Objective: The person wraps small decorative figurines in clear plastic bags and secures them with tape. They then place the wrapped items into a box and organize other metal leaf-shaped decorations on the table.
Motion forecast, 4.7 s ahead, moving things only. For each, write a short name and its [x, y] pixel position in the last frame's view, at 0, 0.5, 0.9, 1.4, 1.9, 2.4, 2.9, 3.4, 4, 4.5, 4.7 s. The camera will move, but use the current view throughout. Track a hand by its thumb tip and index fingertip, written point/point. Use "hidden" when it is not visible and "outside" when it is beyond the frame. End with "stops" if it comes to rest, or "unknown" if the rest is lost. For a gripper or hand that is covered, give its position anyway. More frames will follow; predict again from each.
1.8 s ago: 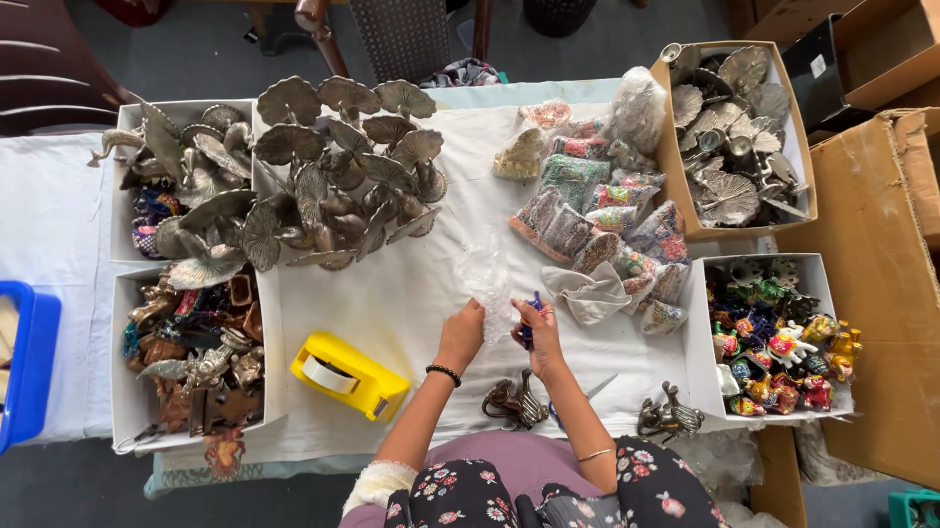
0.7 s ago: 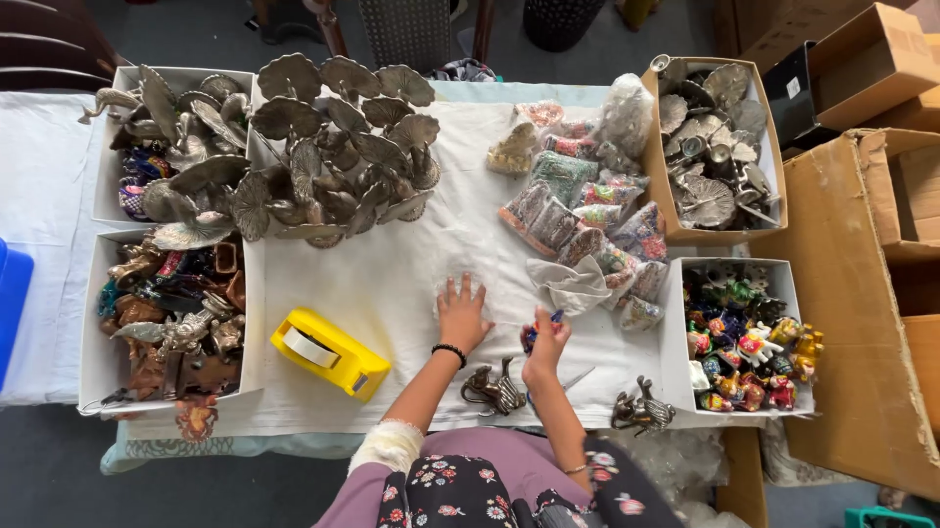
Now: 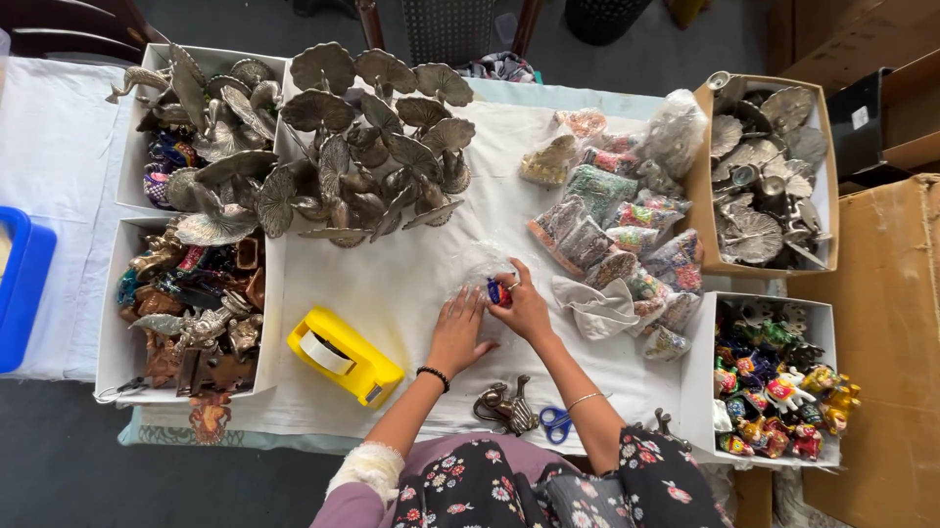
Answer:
small blue and red painted figurine: [498, 292] [478, 288] [486, 288] [488, 290] [487, 287] [489, 284] [494, 284] [501, 290] [494, 285] [480, 280] [482, 281]
left hand: [496, 344]/[480, 296] [470, 326]/[456, 300] [457, 320]/[429, 296] [468, 293]/[455, 286] [460, 271]/[448, 268] [453, 276]/[432, 264] [493, 300]/[489, 275] [495, 298]/[499, 269] [494, 302]/[491, 266] [461, 283]/[456, 284] [465, 271]/[484, 281]
right hand: [489, 299]/[507, 265] [466, 304]/[475, 277] [518, 319]/[500, 302] [508, 290]/[512, 288] [500, 298]/[512, 268] [517, 292]/[532, 274] [498, 291]/[497, 281] [486, 236]/[492, 231] [500, 252]/[500, 247] [494, 288]/[493, 275] [496, 287]/[487, 282]

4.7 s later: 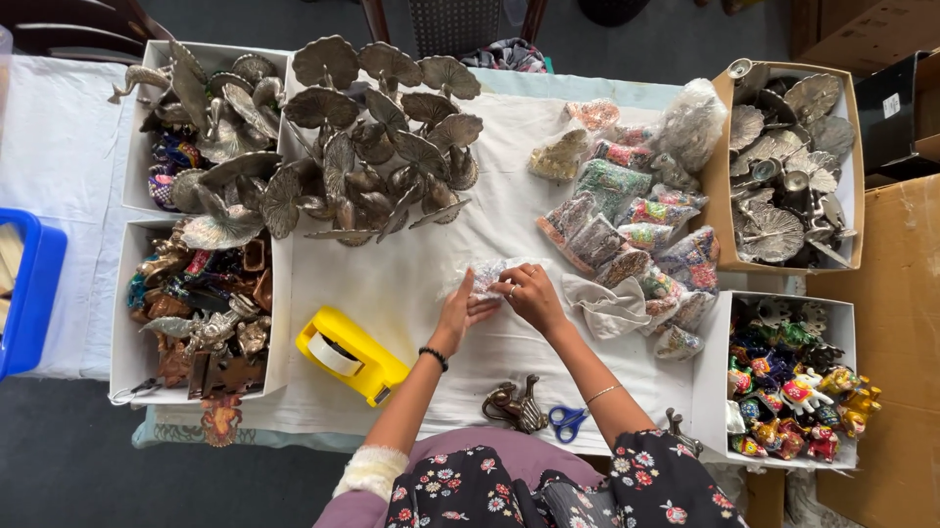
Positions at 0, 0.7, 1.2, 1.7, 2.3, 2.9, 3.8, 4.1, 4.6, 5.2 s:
small blue and red painted figurine: [488, 286] [496, 284] [494, 282] [504, 279] [509, 276] [515, 274] [496, 277] stops
clear bubble wrap sheet: [486, 280] [489, 275] [494, 275] [501, 275] [504, 270] [511, 270] [491, 278] stops
left hand: [470, 276]/[489, 285] [484, 274]/[473, 267] [487, 264]/[489, 256] [492, 292]/[494, 279] [500, 288]/[496, 273] [503, 287]/[499, 285] [512, 306]/[505, 293] [514, 306]/[504, 288] [511, 301]/[500, 278] [511, 307]/[500, 280]
right hand: [502, 292]/[493, 287] [509, 273]/[505, 261] [506, 266]/[503, 250] [513, 282]/[506, 266] [500, 286]/[504, 280] [575, 384]/[572, 372] [382, 388]/[386, 386] [385, 392]/[387, 391] [401, 394]/[407, 381] [397, 401]/[411, 372]

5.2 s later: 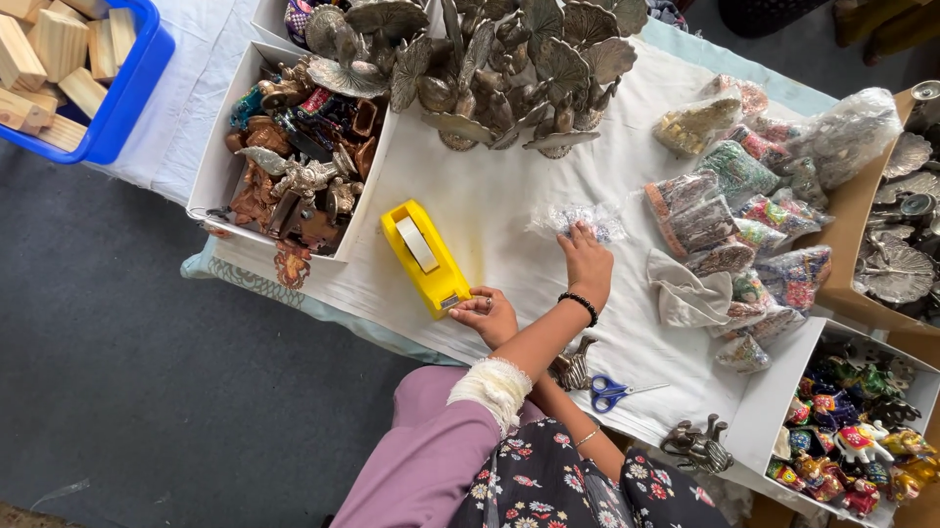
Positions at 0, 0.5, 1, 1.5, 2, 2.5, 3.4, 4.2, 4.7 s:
small blue and red painted figurine: [582, 224] [582, 228] [598, 237] [595, 228] [598, 226] [596, 218] [591, 236] [589, 236] [590, 229]
clear bubble wrap sheet: [576, 221] [577, 225] [602, 233] [601, 225] [604, 221] [598, 217] [592, 233] stops
left hand: [588, 262]/[586, 231] [589, 260]/[588, 231] [587, 226]/[589, 226] [575, 238]/[593, 219] [578, 239]/[604, 211] [563, 240]/[593, 219] [549, 242]/[575, 222] [552, 273]/[574, 260] [575, 234]/[569, 229]
right hand: [454, 311]/[472, 290] [465, 306]/[471, 303] [588, 287]/[575, 284] [631, 240]/[591, 233] [629, 241]/[588, 232] [623, 259]/[618, 251] [613, 271]/[609, 265] [589, 279]/[585, 262] [594, 251]/[596, 245]

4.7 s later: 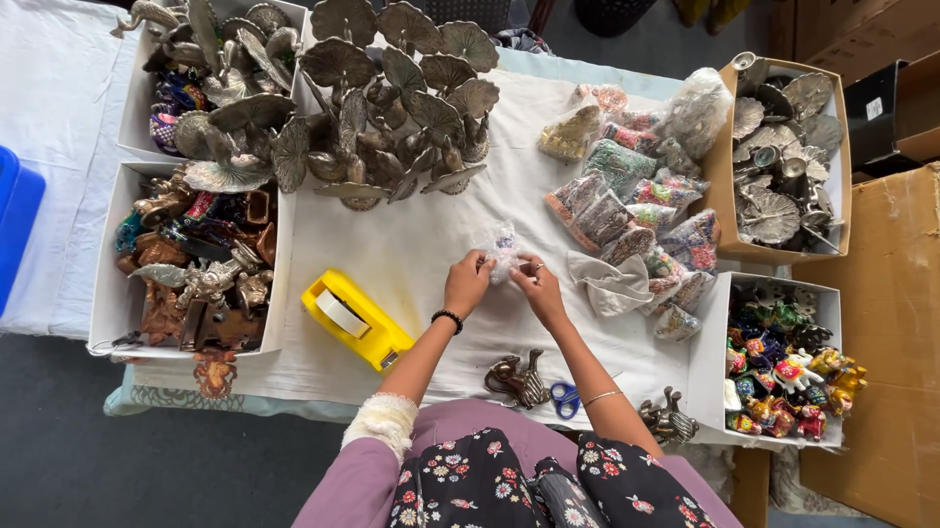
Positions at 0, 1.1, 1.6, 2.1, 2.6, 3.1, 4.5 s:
small blue and red painted figurine: [504, 252] [504, 256] [499, 251] [498, 312] [488, 316] [484, 314] [492, 291]
clear bubble wrap sheet: [502, 254] [501, 253] [498, 252] [496, 311] [484, 316] [481, 315] [491, 290]
left hand: [492, 260]/[486, 257] [494, 275]/[496, 270] [503, 276]/[476, 249] [490, 326]/[493, 304] [438, 310]/[467, 306] [462, 330]/[473, 305] [490, 305]/[491, 292]
right hand: [514, 271]/[514, 264] [510, 273]/[515, 270] [514, 272]/[519, 275] [413, 331]/[409, 317] [395, 342]/[402, 329] [398, 352]/[407, 352] [502, 300]/[530, 276]

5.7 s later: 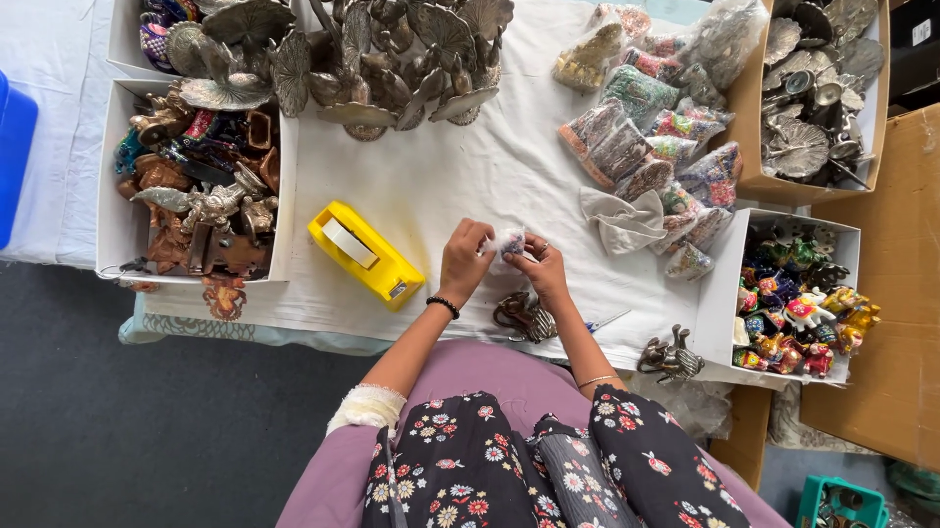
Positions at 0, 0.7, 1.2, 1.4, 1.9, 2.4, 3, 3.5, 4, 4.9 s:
small blue and red painted figurine: [511, 243] [497, 249] [505, 248] [498, 251] [498, 251] [496, 249] [497, 250] [500, 251] [501, 246] [483, 250]
clear bubble wrap sheet: [510, 243] [497, 248] [505, 248] [494, 249] [498, 249] [491, 247] [494, 249] [500, 249] [501, 246] [485, 249]
left hand: [491, 247]/[488, 237] [496, 248]/[487, 241] [502, 247]/[502, 241] [504, 261]/[495, 236] [488, 247]/[487, 243] [494, 255]/[489, 230] [491, 257]/[494, 238] [488, 249]/[495, 239] [503, 260]/[501, 252] [481, 263]/[484, 243]
right hand: [507, 257]/[513, 235] [515, 248]/[508, 236] [510, 245]/[510, 232] [517, 250]/[508, 242] [514, 250]/[501, 236] [504, 247]/[502, 238] [510, 263]/[512, 254] [516, 255]/[506, 250] [520, 257]/[510, 256] [395, 269]/[401, 265]

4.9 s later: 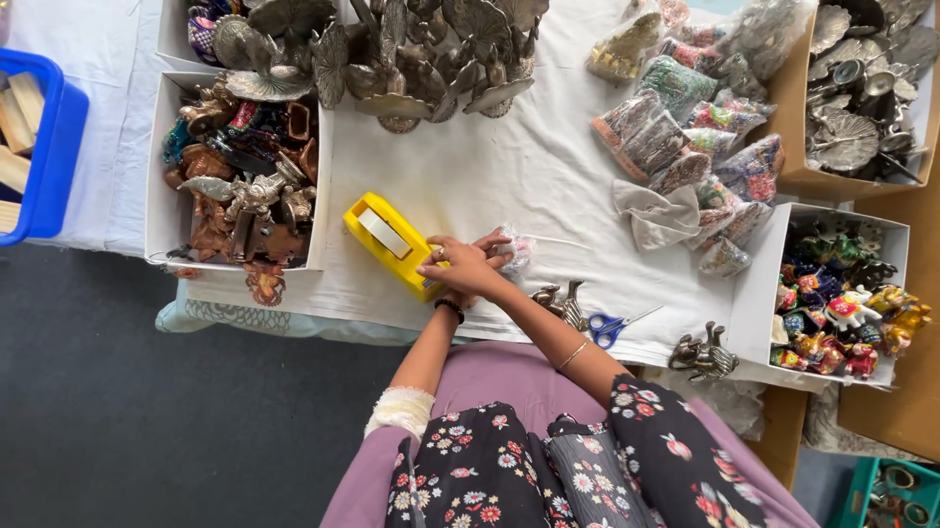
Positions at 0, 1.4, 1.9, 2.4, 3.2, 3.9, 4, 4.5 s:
small blue and red painted figurine: [511, 251] [517, 249] [515, 258] [502, 267] [499, 260] [517, 267] stops
clear bubble wrap sheet: [513, 251] [517, 248] [515, 258] [503, 268] [502, 263] [517, 269] stops
left hand: [508, 264]/[512, 244] [509, 264]/[516, 239] [511, 262]/[509, 221] [496, 280]/[480, 241] [488, 272]/[479, 246] [515, 275]/[512, 238] [521, 273]/[516, 240] [517, 252]/[517, 247]
right hand: [424, 268]/[429, 264] [519, 259]/[526, 232] [554, 241]/[558, 227] [411, 271]/[419, 266] [431, 297]/[434, 287] [579, 248]/[578, 240] [585, 254]/[582, 248] [561, 258]/[556, 257]

